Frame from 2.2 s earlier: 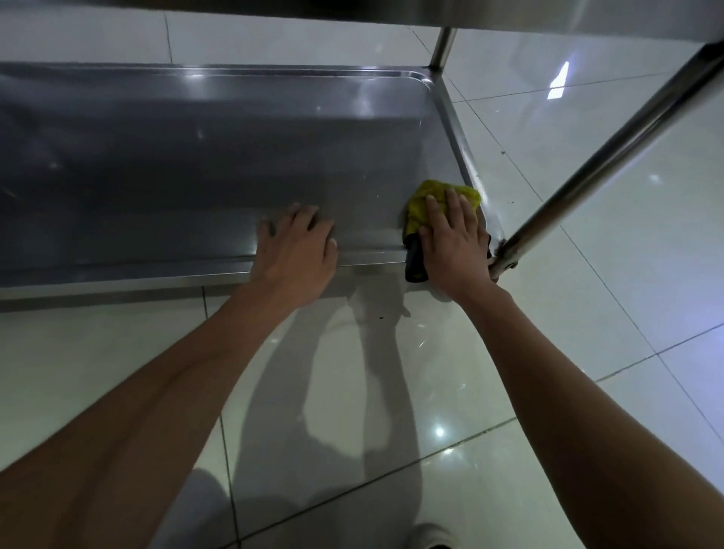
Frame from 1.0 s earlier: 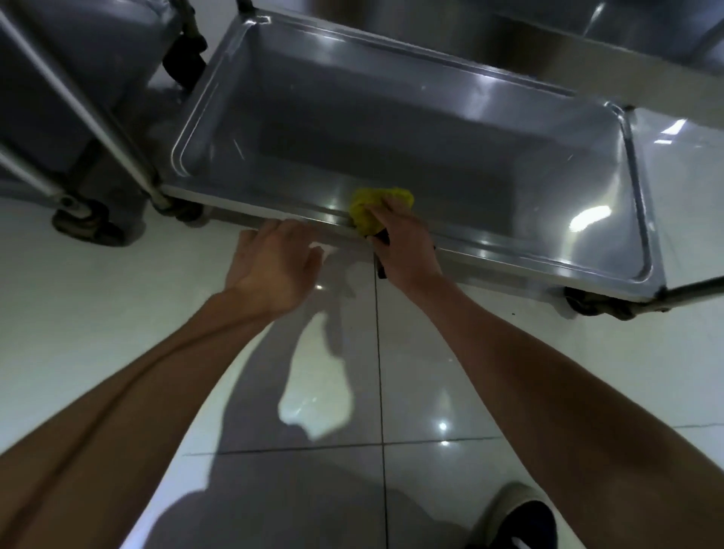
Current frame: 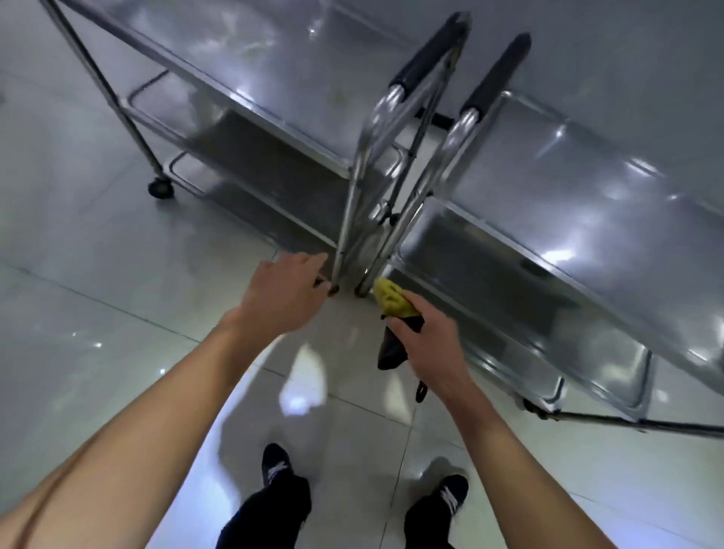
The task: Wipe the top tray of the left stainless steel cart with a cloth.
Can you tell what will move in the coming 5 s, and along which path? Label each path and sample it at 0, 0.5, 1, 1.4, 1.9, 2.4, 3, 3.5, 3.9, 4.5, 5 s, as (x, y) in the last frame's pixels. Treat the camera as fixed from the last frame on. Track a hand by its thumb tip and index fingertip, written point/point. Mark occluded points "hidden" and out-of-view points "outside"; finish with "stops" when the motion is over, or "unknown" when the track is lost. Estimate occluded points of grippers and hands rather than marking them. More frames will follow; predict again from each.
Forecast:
yellow and black cloth: (396, 315) (323, 202) (296, 81) (242, 49) (210, 1) outside outside (303, 4) (344, 31) (411, 74) (369, 57)
left hand: (326, 280)/(325, 252) (236, 200)/(240, 172) (229, 75)/(234, 58) (173, 44)/(180, 38) outside outside outside outside/(287, 2) (311, 11)/(311, 21) (353, 45)/(355, 52) (304, 11)/(311, 17)
right hand: (390, 320)/(395, 290) (307, 209)/(317, 166) (282, 83)/(289, 49) (232, 51)/(234, 25) (202, 1)/outside outside outside outside (343, 24)/(357, 21) (410, 65)/(425, 61) (364, 48)/(378, 46)

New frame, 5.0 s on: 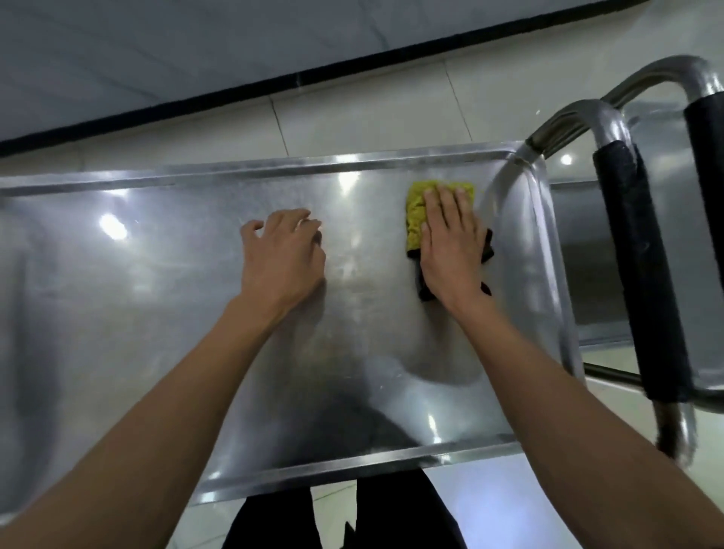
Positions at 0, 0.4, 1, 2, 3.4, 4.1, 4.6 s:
yellow and black cloth: (441, 229) (298, 243) (373, 256) (489, 284) (446, 314) (536, 346) (387, 344)
left hand: (312, 241)/(314, 226) (232, 261)/(242, 251) (304, 270)/(308, 253) (399, 288)/(397, 265) (371, 325)/(371, 304) (458, 342)/(451, 326) (298, 368)/(297, 342)
right hand: (428, 223)/(433, 194) (288, 253)/(284, 210) (367, 259)/(367, 219) (477, 290)/(485, 250) (442, 317)/(444, 276) (524, 358)/(528, 310) (374, 364)/(372, 311)

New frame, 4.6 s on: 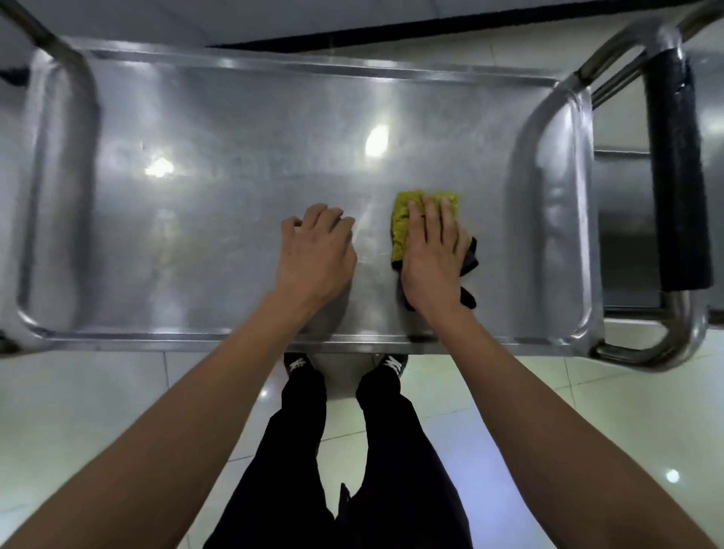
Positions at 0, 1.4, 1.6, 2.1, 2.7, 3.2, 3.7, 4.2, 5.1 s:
yellow and black cloth: (427, 239) (551, 286) (545, 304) (414, 296) (254, 289) (401, 312) (531, 326) (521, 327) (263, 324)
left hand: (344, 246)/(344, 226) (485, 277)/(482, 260) (473, 279)/(469, 262) (320, 298)/(323, 275) (181, 297)/(190, 278) (331, 306)/(336, 286) (442, 334)/(440, 325) (438, 345)/(433, 325) (167, 371)/(173, 347)
right hand: (413, 255)/(417, 208) (535, 294)/(551, 252) (529, 310)/(544, 271) (399, 309)/(404, 263) (248, 297)/(238, 258) (396, 320)/(396, 277) (517, 334)/(531, 294) (505, 332)/(515, 292) (253, 334)/(249, 291)

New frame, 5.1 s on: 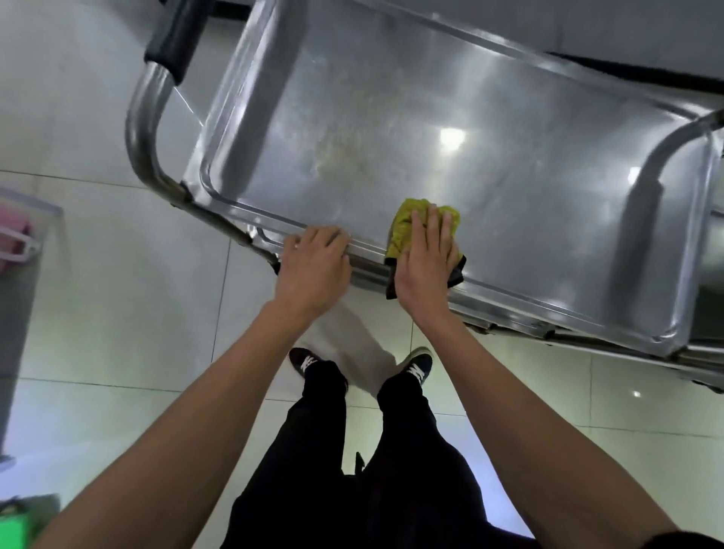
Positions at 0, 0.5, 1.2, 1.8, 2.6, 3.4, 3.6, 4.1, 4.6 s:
yellow and black cloth: (422, 243) (417, 222) (473, 103) (466, 65) (317, 13) (416, 78) (464, 109) (453, 111) (343, 65)
left hand: (341, 255)/(342, 239) (337, 205)/(344, 186) (397, 72)/(403, 57) (353, 30)/(351, 19) (270, 28)/(265, 10) (348, 68)/(351, 51) (397, 94)/(404, 78) (357, 96)/(358, 79) (260, 69)/(257, 60)
right hand: (411, 249)/(419, 212) (412, 226)/(420, 186) (468, 97)/(482, 67) (458, 67)/(474, 26) (307, 18)/outside (408, 79)/(420, 42) (455, 108)/(471, 74) (442, 108)/(453, 74) (331, 74)/(334, 27)

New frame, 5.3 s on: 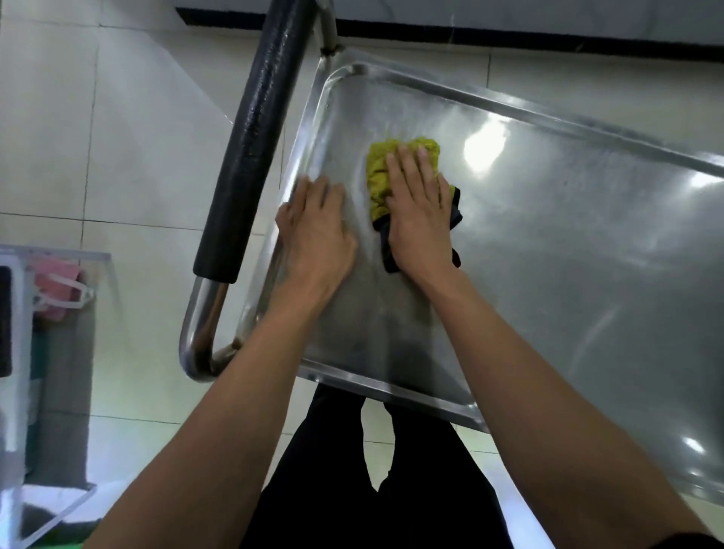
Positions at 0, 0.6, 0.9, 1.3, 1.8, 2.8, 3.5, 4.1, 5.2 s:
yellow and black cloth: (406, 197) (566, 284) (559, 285) (478, 252) (354, 208) (534, 306) (465, 307) (324, 247) (529, 366)
left hand: (336, 222)/(337, 190) (510, 282)/(512, 256) (449, 271)/(448, 235) (341, 256)/(337, 227) (277, 243)/(276, 216) (475, 308)/(473, 280) (345, 295)/(335, 267) (273, 276)/(248, 233) (442, 370)/(445, 332)
right hand: (398, 203)/(397, 154) (553, 284)/(577, 245) (542, 282)/(572, 244) (464, 259)/(482, 212) (349, 219)/(335, 166) (524, 308)/(541, 267) (454, 327)/(458, 270) (316, 261)/(300, 212) (516, 370)/(527, 331)

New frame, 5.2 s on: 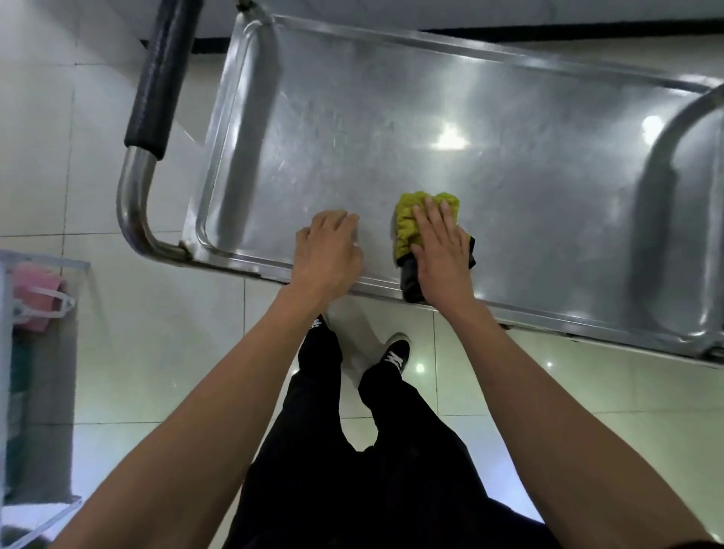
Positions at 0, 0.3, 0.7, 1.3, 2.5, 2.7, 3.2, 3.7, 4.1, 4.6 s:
yellow and black cloth: (428, 238) (417, 242) (321, 229) (229, 211) (249, 208) (251, 208) (213, 194) (221, 174) (264, 78) (270, 1)
left hand: (350, 244)/(352, 216) (322, 247)/(320, 217) (227, 241)/(218, 218) (196, 222)/(182, 191) (217, 270)/(216, 254) (208, 278)/(215, 257) (197, 263)/(192, 243) (217, 240)/(210, 226) (250, 140)/(244, 131) (260, 132)/(259, 128)
right hand: (418, 243)/(420, 206) (413, 252)/(410, 209) (323, 249)/(305, 199) (229, 228)/(211, 196) (245, 218)/(239, 180) (266, 237)/(246, 204) (213, 220)/(202, 197) (230, 196)/(217, 174) (273, 99)/(259, 72) (267, 25)/outside

